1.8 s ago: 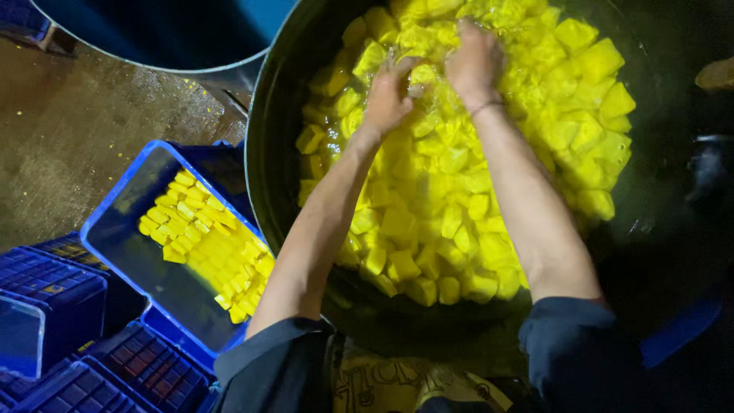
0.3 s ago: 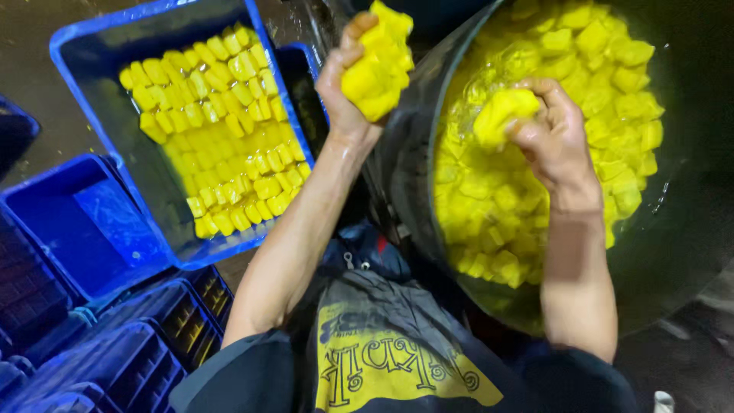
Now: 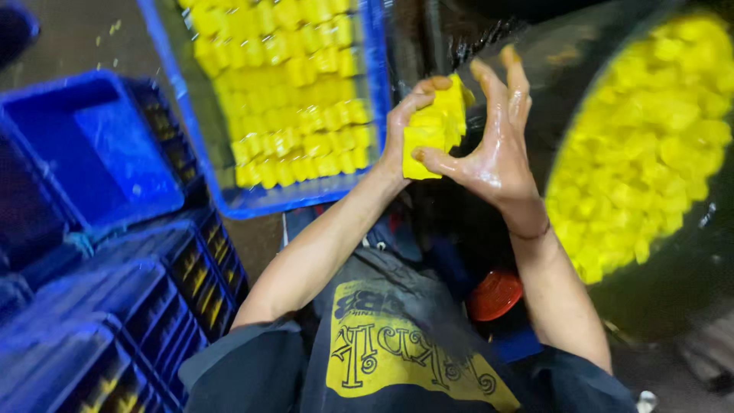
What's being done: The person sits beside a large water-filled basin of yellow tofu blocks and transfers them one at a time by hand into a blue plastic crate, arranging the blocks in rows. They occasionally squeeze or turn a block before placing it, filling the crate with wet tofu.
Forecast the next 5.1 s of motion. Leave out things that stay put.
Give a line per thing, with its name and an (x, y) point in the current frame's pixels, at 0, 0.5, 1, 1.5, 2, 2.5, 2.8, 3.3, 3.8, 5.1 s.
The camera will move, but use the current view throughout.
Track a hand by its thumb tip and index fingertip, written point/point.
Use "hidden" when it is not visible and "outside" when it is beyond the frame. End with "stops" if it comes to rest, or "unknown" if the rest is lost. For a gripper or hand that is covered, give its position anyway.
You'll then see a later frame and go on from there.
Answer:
stack of yellow tofu blocks: (435, 126) (247, 106) hidden hidden hidden hidden hidden hidden hidden hidden
stack of yellow tofu blocks: hidden hidden hidden hidden hidden (547, 155) (602, 114) (621, 101) hidden (263, 121)
yellow tofu block: hidden hidden hidden hidden (575, 200) (616, 161) (646, 134) hidden hidden hidden
left hand: (423, 91)/(444, 80) (282, 135)/(269, 116) (286, 150)/(258, 124) (548, 204)/(565, 193) (520, 184)/(525, 180) (541, 162)/(555, 145) (610, 109)/(622, 99) (613, 66)/(630, 65) unknown
right hand: (425, 156)/(468, 81) (218, 101)/(233, 90) (293, 115)/(290, 90) (537, 227)/(547, 218) (577, 193)/(571, 185) (617, 96)/(641, 81) (647, 141)/(655, 125) (660, 103)/(671, 82) (519, 87)/(536, 65) (183, 76)/(212, 54)

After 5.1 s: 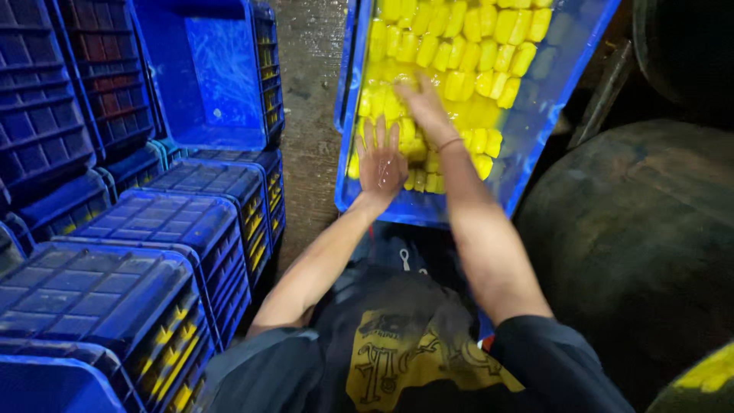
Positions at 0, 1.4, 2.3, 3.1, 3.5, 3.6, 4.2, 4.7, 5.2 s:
stack of yellow tofu blocks: hidden outside outside outside (650, 231) (606, 225) (464, 118) hidden hidden
left hand: (407, 155)/(394, 116) (696, 209)/(704, 208) outside outside (641, 187)/(668, 174) (600, 173)/(630, 177) (458, 172)/(459, 134) (544, 124)/(536, 84) (559, 265)/(570, 266)
right hand: (372, 76)/(397, 51) outside outside outside (647, 285)/outside (595, 261)/(683, 203) (434, 95)/(495, 62) (614, 312)/(634, 275) (600, 292)/(605, 292)

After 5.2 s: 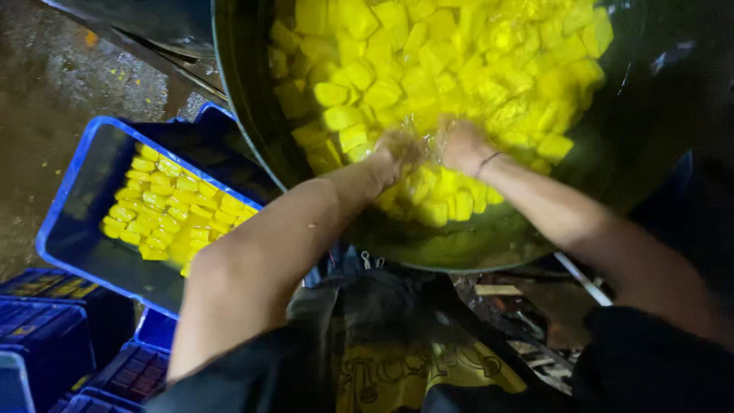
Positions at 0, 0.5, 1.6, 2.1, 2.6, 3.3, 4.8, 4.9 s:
stack of yellow tofu blocks: hidden (408, 70) outside outside (198, 172) (99, 275) hidden hidden
stack of yellow tofu blocks: hidden hidden hidden hidden hidden hidden (449, 160) (457, 107)
left hand: (396, 168)/(410, 153) (413, 89)/(402, 80) outside outside (183, 156)/(176, 127) (201, 231)/(192, 222) (396, 165)/(397, 162) (391, 131)/(393, 130)
right hand: (437, 141)/(445, 132) (436, 42)/(438, 32) outside outside (220, 215)/(176, 167) (54, 290)/(84, 276) (454, 175)/(439, 154) (446, 115)/(434, 96)

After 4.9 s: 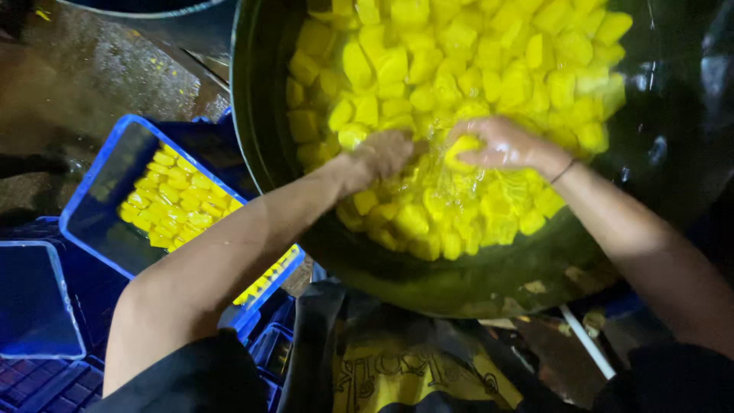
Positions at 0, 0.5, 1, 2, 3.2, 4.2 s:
stack of yellow tofu blocks: (462, 153) (443, 98) (422, 39) hidden (268, 244) hidden
left hand: (400, 161)/(403, 159) (393, 90)/(404, 65) (387, 5)/outside unknown
right hand: (451, 159)/(442, 139) (402, 17)/outside (425, 51)/(430, 31) (366, 127)/(357, 94) (237, 271)/(242, 243) (415, 92)/(423, 69)

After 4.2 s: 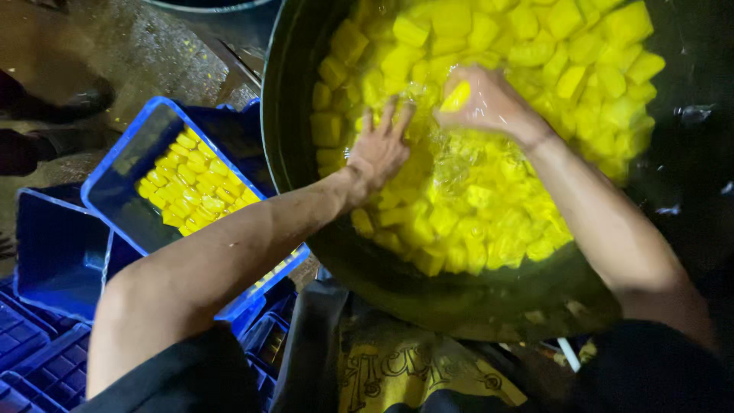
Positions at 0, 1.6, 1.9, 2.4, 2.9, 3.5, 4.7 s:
stack of yellow tofu blocks: (455, 98) (325, 49) (242, 157) (247, 264) (252, 269) hidden hidden
yellow tofu block: hidden (469, 123) (289, 220) hidden hidden hidden hidden
left hand: (386, 159)/(395, 147) (256, 46)/(283, 26) (212, 161)/(228, 132) (214, 272)/(237, 243) (242, 254)/(250, 254) (436, 172)/(440, 143) (432, 95)/(434, 48)
right hand: (433, 114)/(443, 92) (452, 138)/(451, 113) (289, 238)/(283, 197) (232, 277)/(229, 266) (222, 290)/(232, 263) (463, 207)/(465, 190) (465, 68)/(469, 46)

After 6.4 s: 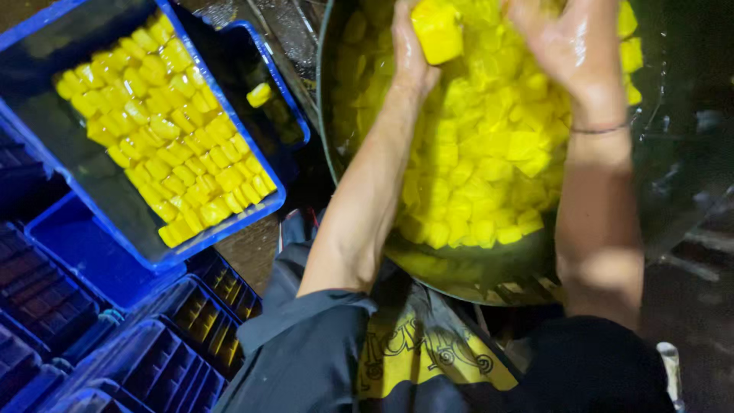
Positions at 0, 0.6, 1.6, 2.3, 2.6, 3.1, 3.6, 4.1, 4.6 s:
stack of yellow tofu blocks: (437, 30) (452, 21) hidden (247, 175) (190, 160) (236, 174) hidden hidden hidden
right hand: (512, 34)/(520, 13) (502, 50)/(512, 45) (412, 75)/(414, 52) (219, 203)/(202, 142) (153, 178)/(170, 162) (193, 169)/(208, 139) (456, 168)/(459, 156) (458, 144)/(462, 126) (514, 35)/(523, 22)

